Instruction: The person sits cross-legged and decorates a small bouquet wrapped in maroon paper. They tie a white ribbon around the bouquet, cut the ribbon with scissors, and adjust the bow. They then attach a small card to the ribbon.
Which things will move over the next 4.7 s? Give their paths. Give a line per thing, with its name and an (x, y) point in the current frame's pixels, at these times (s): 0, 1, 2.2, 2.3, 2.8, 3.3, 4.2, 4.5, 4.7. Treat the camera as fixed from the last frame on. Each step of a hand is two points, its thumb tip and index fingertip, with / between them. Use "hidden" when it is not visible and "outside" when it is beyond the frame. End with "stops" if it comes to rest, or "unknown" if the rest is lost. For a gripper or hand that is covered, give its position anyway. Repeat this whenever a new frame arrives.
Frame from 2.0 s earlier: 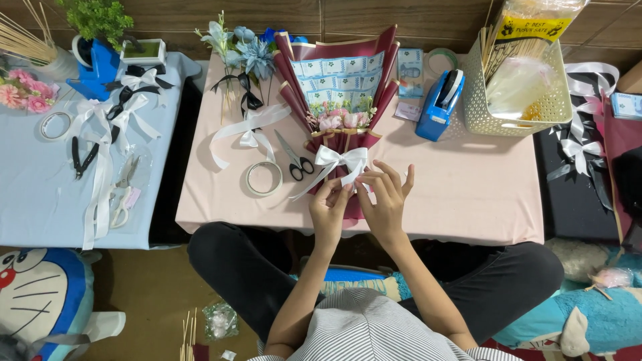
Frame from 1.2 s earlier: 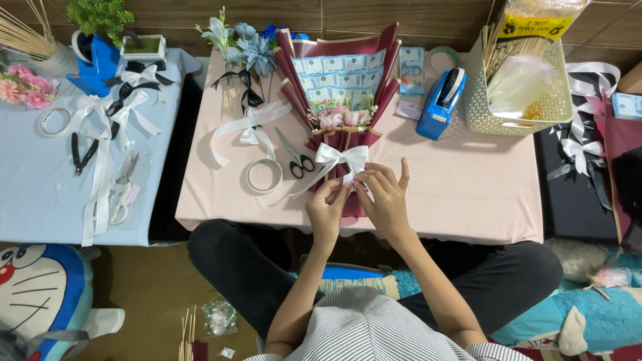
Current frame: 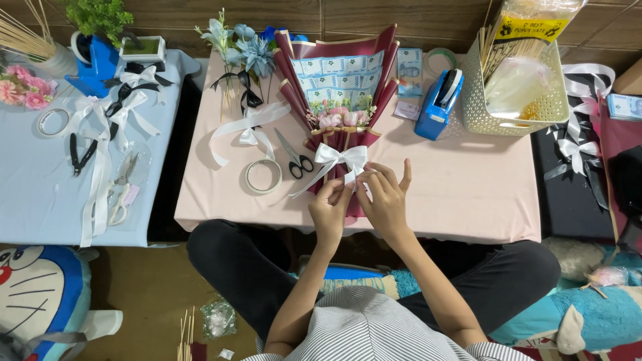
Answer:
left hand: (355, 182)/(350, 181) (352, 182)/(349, 179) (340, 177)/(338, 177) (341, 177)/(339, 177) (339, 177)/(338, 176) (354, 188)/(360, 171) (337, 181)/(334, 178) (330, 169)/(322, 160) (330, 171)/(317, 154)
right hand: (359, 180)/(360, 182) (357, 180)/(357, 180) (417, 180)/(421, 183) (419, 181)/(425, 180) (421, 180)/(419, 173) (356, 190)/(360, 173) (358, 184)/(359, 179) (353, 167)/(364, 160) (354, 171)/(364, 163)

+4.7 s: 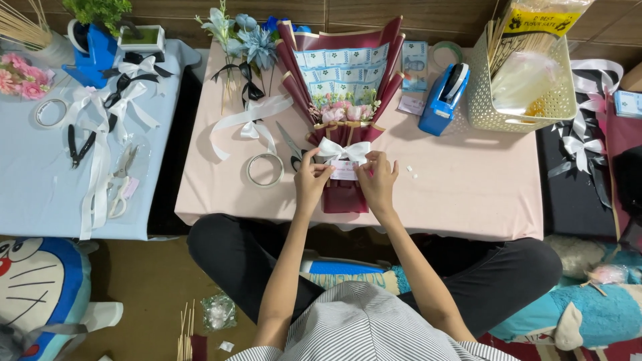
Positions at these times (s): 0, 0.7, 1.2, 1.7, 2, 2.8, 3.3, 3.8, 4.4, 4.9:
left hand: (332, 167)/(319, 150) (332, 169)/(315, 151) (332, 170)/(315, 152) (332, 169)/(316, 150) (332, 170)/(315, 151) (333, 170)/(318, 151) (331, 163)/(310, 141) (332, 164)/(311, 143) (334, 166)/(312, 136) (337, 164)/(304, 137)

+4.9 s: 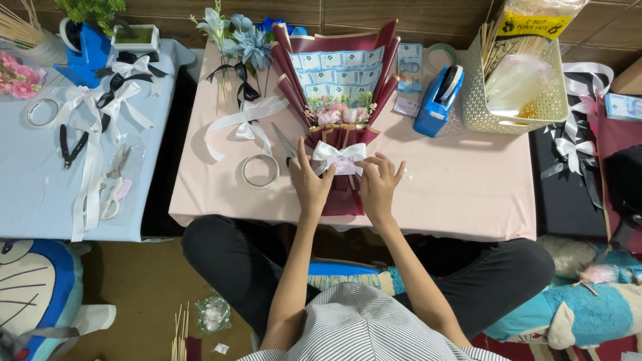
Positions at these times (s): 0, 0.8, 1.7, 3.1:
bouquet wrapped in maroon paper: (338, 106) (338, 106) (340, 106) (354, 96)
left hand: (333, 165)/(300, 139) (311, 162)/(286, 150) (337, 189)/(310, 170) (340, 190)/(310, 163)
right hand: (365, 170)/(357, 166) (385, 161)/(389, 152) (350, 197)/(363, 200) (358, 192)/(363, 179)

